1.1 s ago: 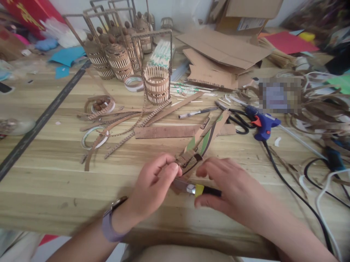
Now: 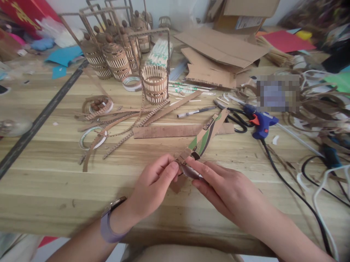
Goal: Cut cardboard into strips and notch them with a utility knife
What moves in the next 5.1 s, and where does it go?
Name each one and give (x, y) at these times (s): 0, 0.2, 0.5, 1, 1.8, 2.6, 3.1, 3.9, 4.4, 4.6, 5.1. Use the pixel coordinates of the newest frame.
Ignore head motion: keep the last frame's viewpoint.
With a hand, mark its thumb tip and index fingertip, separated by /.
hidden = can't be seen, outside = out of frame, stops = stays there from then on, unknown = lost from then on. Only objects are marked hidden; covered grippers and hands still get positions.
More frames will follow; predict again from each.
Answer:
yellow and black utility knife: (203, 179) (201, 179) (198, 177) (208, 181) (210, 193) (218, 192) stops
left hand: (177, 162)/(174, 179) (176, 162)/(174, 179) (177, 163)/(174, 180) (179, 165)/(175, 183) (173, 158)/(176, 171) (188, 180)/(186, 192) (185, 181)/(189, 189) (183, 175)/(186, 189) (182, 171)/(184, 182) (181, 171)/(182, 187) (183, 172)/(184, 187)
right hand: (197, 179)/(181, 158) (197, 179)/(180, 159) (198, 179)/(180, 162) (198, 181)/(181, 165) (195, 193)/(188, 180) (198, 179)/(194, 183) (198, 178)/(197, 184) (196, 178)/(195, 185) (194, 180)/(188, 182) (194, 179)/(189, 183) (196, 173)/(193, 177)

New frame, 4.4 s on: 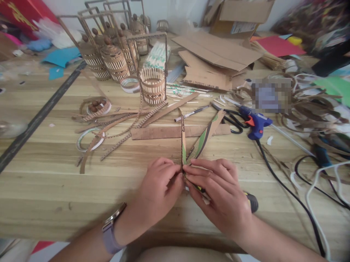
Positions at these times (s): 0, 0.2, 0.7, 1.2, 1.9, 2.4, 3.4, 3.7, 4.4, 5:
yellow and black utility knife: (208, 193) (208, 193) (208, 193) (208, 193) (208, 193) (208, 193) (208, 193) (208, 193) (204, 179) (195, 176)
narrow printed cardboard strip with peeling layer: (184, 151) (188, 150) (186, 150) (183, 150) (184, 151) (187, 149) (189, 153) (191, 151) (173, 144) (186, 150)
left hand: (180, 172)/(182, 182) (179, 172)/(179, 187) (181, 173)/(181, 187) (176, 170)/(177, 186) (184, 172)/(184, 178) (176, 171)/(180, 178) (176, 172)/(181, 181) (177, 170)/(182, 182) (165, 152)/(171, 165) (174, 161)/(170, 178)
right hand: (191, 181)/(185, 182) (192, 179)/(187, 183) (193, 174)/(190, 177) (189, 178)/(185, 182) (193, 173)/(191, 175) (191, 177)/(187, 180) (197, 177)/(190, 179) (199, 174)/(194, 176) (197, 181)/(188, 174) (192, 178)/(180, 160)

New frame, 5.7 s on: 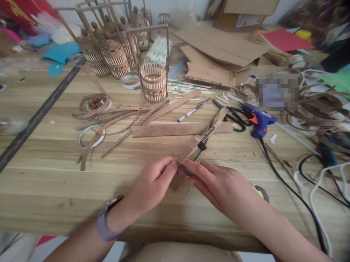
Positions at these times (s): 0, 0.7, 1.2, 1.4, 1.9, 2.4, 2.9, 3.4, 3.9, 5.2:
yellow and black utility knife: (191, 173) (211, 178) (210, 189) (198, 193) (214, 190) (214, 190) (214, 190) (214, 190) (214, 190) (196, 176)
left hand: (177, 161)/(174, 178) (181, 166)/(183, 179) (173, 159)/(171, 176) (173, 159)/(171, 176) (186, 174)/(185, 188) (185, 180)/(190, 186) (186, 178)/(188, 184) (184, 179)/(185, 188) (181, 174)/(184, 185) (174, 162)/(173, 177)
right hand: (192, 177)/(180, 161) (195, 177)/(183, 166) (192, 188)/(179, 168) (186, 193)/(180, 182) (194, 175)/(191, 175) (197, 178)/(194, 184) (196, 176)/(194, 180) (196, 177)/(193, 181) (195, 174)/(195, 175) (192, 177)/(180, 161)

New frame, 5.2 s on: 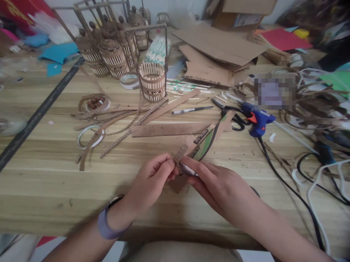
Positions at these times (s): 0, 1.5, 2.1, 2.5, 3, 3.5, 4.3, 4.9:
yellow and black utility knife: (196, 175) (211, 184) (225, 208) (224, 207) (227, 205) (212, 183) (211, 183) (226, 208)
narrow printed cardboard strip with peeling layer: (186, 149) (189, 151) (188, 152) (188, 152) (199, 150) (187, 149) (188, 151) (186, 152)
left hand: (173, 161)/(173, 177) (179, 168)/(179, 183) (182, 171)/(183, 184) (184, 172)/(189, 173) (183, 171)/(180, 188) (178, 161)/(178, 179) (182, 168)/(175, 186) (183, 168)/(181, 183)
right hand: (191, 176)/(180, 160) (193, 179)/(187, 173) (199, 172)/(190, 176) (200, 172)/(193, 175) (203, 172)/(196, 176) (195, 179)/(187, 155) (195, 180)/(184, 169) (197, 171)/(190, 175)

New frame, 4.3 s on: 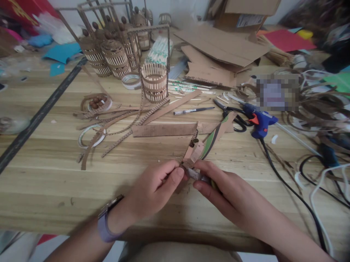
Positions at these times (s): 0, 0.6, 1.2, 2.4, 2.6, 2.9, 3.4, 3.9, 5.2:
yellow and black utility knife: (212, 184) (228, 209) (230, 209) (208, 184) (210, 185) (194, 174) (224, 212) (230, 219) (198, 169)
left hand: (183, 169)/(176, 187) (184, 169)/(182, 183) (183, 169)/(179, 186) (178, 165)/(175, 186) (181, 169)/(174, 189) (182, 171)/(177, 189) (183, 169)/(181, 185) (182, 167)/(186, 179) (178, 164)/(181, 176)
right hand: (196, 181)/(185, 170) (198, 172)/(191, 176) (202, 175)/(191, 173) (194, 182)/(183, 170) (193, 183)/(186, 178) (195, 178)/(190, 180) (199, 171)/(190, 174) (196, 177)/(187, 171) (197, 179)/(185, 161)

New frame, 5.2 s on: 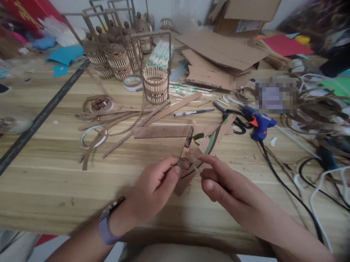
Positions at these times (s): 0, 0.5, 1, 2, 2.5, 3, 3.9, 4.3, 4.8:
yellow and black utility knife: (198, 170) (212, 186) (208, 183) (210, 190) (211, 193) stops
narrow printed cardboard strip with peeling layer: (186, 153) (186, 153) (192, 155) (191, 155) (176, 155) (230, 108) (199, 142) (183, 143) (175, 146)
left hand: (179, 165)/(182, 177) (173, 162)/(176, 175) (176, 167)/(178, 181) (176, 167)/(177, 183) (151, 154)/(141, 175) (129, 107)/(148, 108) (206, 176)/(195, 182) (201, 169)/(190, 171) (200, 165)/(187, 168)
right hand: (197, 180)/(185, 162) (198, 181)/(186, 156) (195, 182)/(182, 164) (204, 183)/(188, 167) (200, 170)/(198, 166) (237, 156)/(226, 166) (196, 163)/(192, 169) (198, 180)/(196, 184) (195, 177)/(190, 177)

